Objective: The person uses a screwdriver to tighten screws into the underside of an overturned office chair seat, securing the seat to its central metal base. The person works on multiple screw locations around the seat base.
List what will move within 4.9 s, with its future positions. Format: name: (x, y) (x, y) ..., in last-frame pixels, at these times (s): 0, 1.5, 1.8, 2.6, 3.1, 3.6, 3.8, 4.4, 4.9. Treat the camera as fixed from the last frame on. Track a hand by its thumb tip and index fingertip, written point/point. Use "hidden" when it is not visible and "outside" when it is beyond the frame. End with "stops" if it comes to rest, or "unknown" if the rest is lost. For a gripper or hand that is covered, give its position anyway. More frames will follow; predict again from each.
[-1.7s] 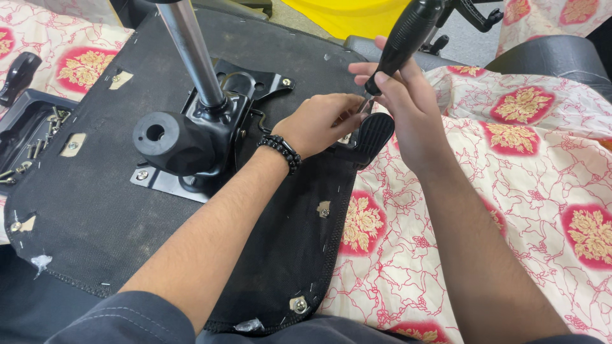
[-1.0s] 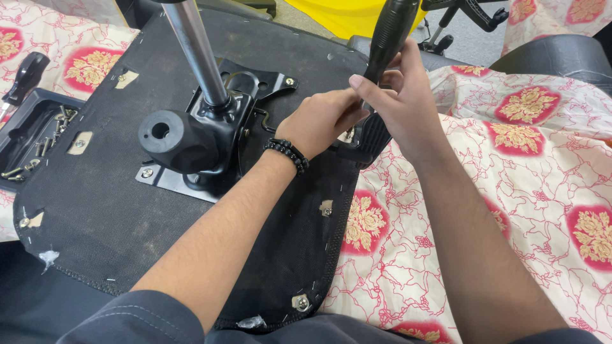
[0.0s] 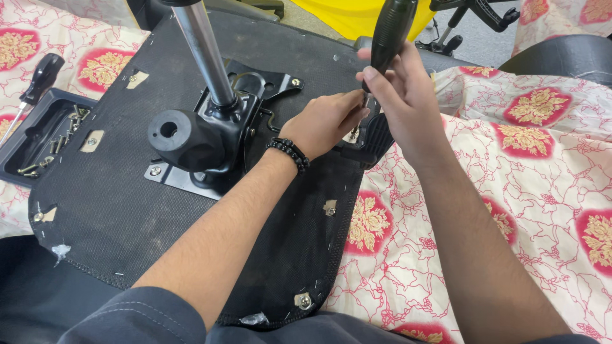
black-handled screwdriver: (379, 61) (390, 63) (377, 64) (385, 66) (387, 70) (374, 70) (375, 70) (377, 69) (388, 75)
right hand: (371, 78)/(378, 47) (366, 77)/(380, 46) (375, 81)/(378, 45) (375, 84)/(381, 56) (360, 81)/(377, 43) (362, 90)/(371, 68) (375, 93)/(376, 67) (363, 81)/(381, 51) (362, 84)/(380, 57)

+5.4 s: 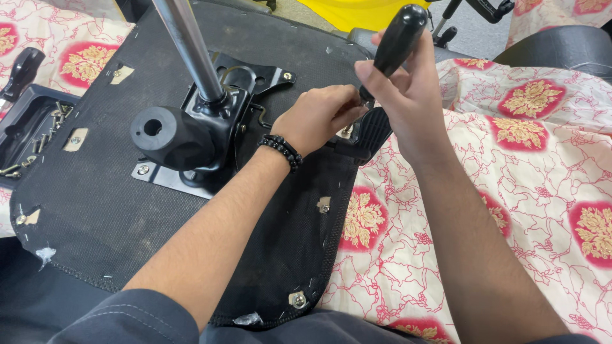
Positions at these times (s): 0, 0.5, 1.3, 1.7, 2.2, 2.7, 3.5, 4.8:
black-handled screwdriver: (382, 69) (384, 61) (380, 71) (387, 68) (377, 73) (371, 73) (432, 148) (290, 218)
left hand: (365, 109)/(355, 104) (365, 105)/(361, 98) (358, 119)/(354, 112) (357, 121)/(349, 115) (358, 120)/(352, 116) (360, 123)/(347, 123) (324, 120)/(324, 121) (150, 265)/(128, 209)
right hand: (364, 64)/(387, 27) (378, 72)/(396, 27) (359, 87)/(372, 55) (361, 86)/(386, 54) (353, 87)/(370, 65) (353, 90)/(371, 66) (425, 138)/(422, 145) (193, 267)/(220, 215)

